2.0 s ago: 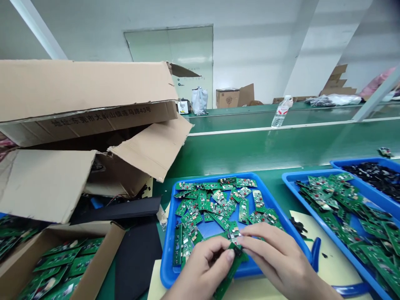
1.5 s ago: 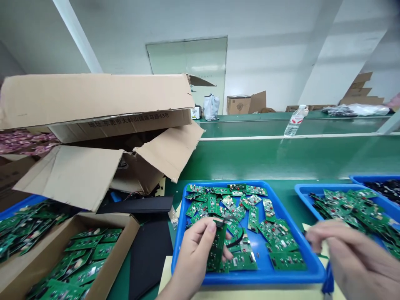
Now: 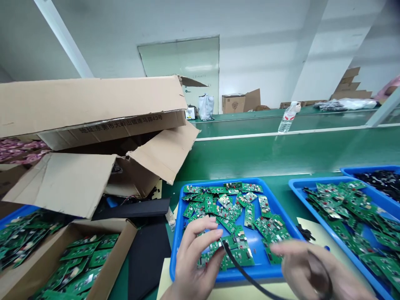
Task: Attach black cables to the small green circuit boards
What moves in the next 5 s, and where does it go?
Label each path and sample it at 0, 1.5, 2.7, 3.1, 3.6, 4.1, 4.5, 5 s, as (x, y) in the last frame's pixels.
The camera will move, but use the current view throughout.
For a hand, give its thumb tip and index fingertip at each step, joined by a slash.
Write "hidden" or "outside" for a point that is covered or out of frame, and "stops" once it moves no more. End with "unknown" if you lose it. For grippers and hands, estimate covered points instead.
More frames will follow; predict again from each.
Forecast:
small green circuit board: (212, 253) (245, 272) (236, 265) (238, 270) (223, 250) (212, 245) (225, 257) (237, 251)
black flat cable: (266, 292) (266, 264) (265, 252) (250, 248) (249, 236) (247, 249) (260, 284) (258, 277)
left hand: (218, 248)/(222, 236) (253, 271)/(254, 249) (237, 242)/(248, 244) (245, 249)/(258, 272) (235, 255)/(242, 231) (208, 244)/(228, 238) (226, 264)/(241, 254) (234, 255)/(241, 241)
right hand: (315, 288)/(266, 256) (251, 260)/(239, 236) (250, 247)/(245, 252) (255, 240)/(248, 245) (261, 246)/(246, 232) (357, 207)/(320, 193) (252, 255)/(249, 282) (246, 257)/(253, 273)

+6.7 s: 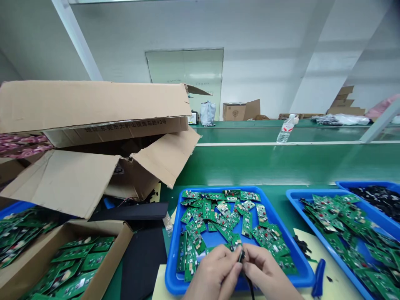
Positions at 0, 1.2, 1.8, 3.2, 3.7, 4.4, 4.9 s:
small green circuit board: hidden hidden hidden (218, 264) (232, 264) (233, 264) (228, 264)
black flat cable: hidden hidden hidden hidden hidden (240, 210) (230, 217)
left hand: (240, 264)/(249, 261) (222, 234)/(222, 229) (224, 265)/(229, 247) (225, 241)/(217, 231) (240, 278)/(233, 253) (241, 273)/(224, 256) (232, 271)/(225, 256)
right hand: (236, 260)/(252, 274) (276, 225)/(267, 196) (309, 221)/(319, 195) unknown

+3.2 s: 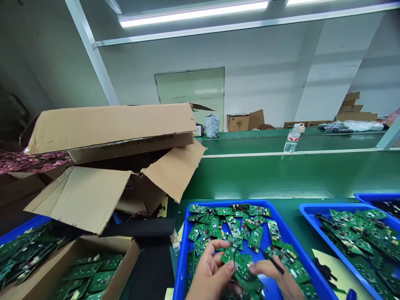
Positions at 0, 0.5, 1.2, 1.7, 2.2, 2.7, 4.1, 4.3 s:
small green circuit board: (230, 287) (245, 289) (246, 289) (241, 289) (247, 286) (221, 280) (229, 287) (229, 286)
black flat cable: hidden hidden (250, 226) (241, 234) (240, 243) (252, 250) (252, 279) (252, 286)
left hand: (237, 261)/(227, 249) outside/(246, 276) (256, 299)/(237, 278) (246, 298)/(238, 279) (248, 299)/(255, 290) outside/(225, 299) outside (254, 298)/(239, 299)

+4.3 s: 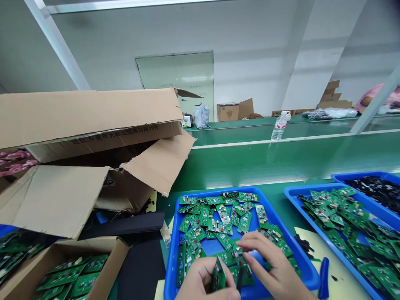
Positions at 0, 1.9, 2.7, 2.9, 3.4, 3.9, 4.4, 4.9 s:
small green circuit board: (218, 277) (237, 294) (237, 293) (237, 293) (237, 293) (235, 290) (235, 291) (243, 296)
black flat cable: (241, 273) (243, 275) (245, 277) (245, 277) (252, 280) (256, 275) (249, 271) (248, 274)
right hand: (248, 257)/(238, 253) (251, 276)/(254, 291) (247, 273)/(252, 291) (247, 273)/(252, 292) (248, 272)/(252, 287) (247, 269)/(246, 270) (250, 268)/(242, 269) (254, 271)/(243, 264)

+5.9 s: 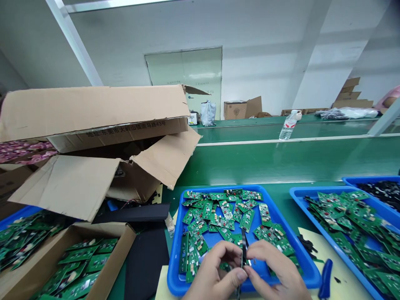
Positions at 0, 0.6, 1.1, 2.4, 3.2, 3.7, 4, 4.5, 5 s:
small green circuit board: (239, 273) (231, 267) (219, 260) (238, 269) (243, 283) (242, 270) (242, 272) (224, 251) (233, 267)
black flat cable: (244, 248) (245, 248) (240, 273) (247, 280) (265, 292) (246, 271) (266, 293) (229, 242) (248, 247)
left hand: (247, 273)/(243, 260) (251, 281)/(243, 261) (232, 260)/(232, 247) (252, 293)/(241, 263) (244, 281)/(245, 266) (245, 278)/(243, 255) (247, 284)/(248, 262) (234, 259)/(233, 242) (247, 282)/(246, 257)
right hand: (250, 265)/(246, 262) (251, 268)/(248, 274) unknown

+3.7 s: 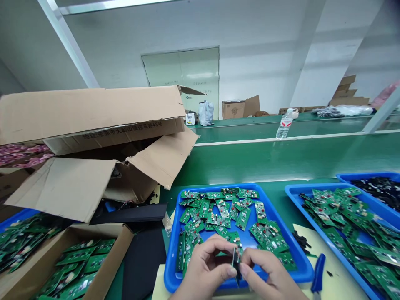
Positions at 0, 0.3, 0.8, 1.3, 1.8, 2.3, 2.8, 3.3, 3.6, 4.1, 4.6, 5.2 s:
small green circuit board: (236, 267) (236, 269) (218, 249) (227, 264) (220, 257) (224, 260) (232, 267) (236, 275) (237, 276) (228, 268) (234, 279) (249, 236)
black flat cable: (240, 268) (259, 288) (223, 240) (242, 244) (249, 248) (243, 280) (268, 292) (245, 291) (244, 287) (247, 267) (236, 227) (258, 207)
left hand: (237, 274)/(236, 252) (239, 280)/(242, 259) (227, 256)/(228, 240) (240, 278)/(240, 254) (234, 265)/(233, 248) (226, 259)/(232, 253) (240, 280)/(237, 259) (246, 290)/(238, 269) (243, 291)/(246, 279) (229, 252)/(240, 255) (234, 252)/(245, 272) (220, 244)/(224, 237)
right hand: (238, 265)/(245, 284) (246, 258)/(245, 265) (257, 236)/(253, 222) (244, 258)/(245, 270) (251, 263)/(241, 265) (238, 273)/(242, 288) (238, 277)/(247, 298) (240, 281)/(244, 292) (239, 278)/(249, 298) (248, 247)/(239, 254) (240, 251)/(241, 224) (259, 227)/(263, 208)

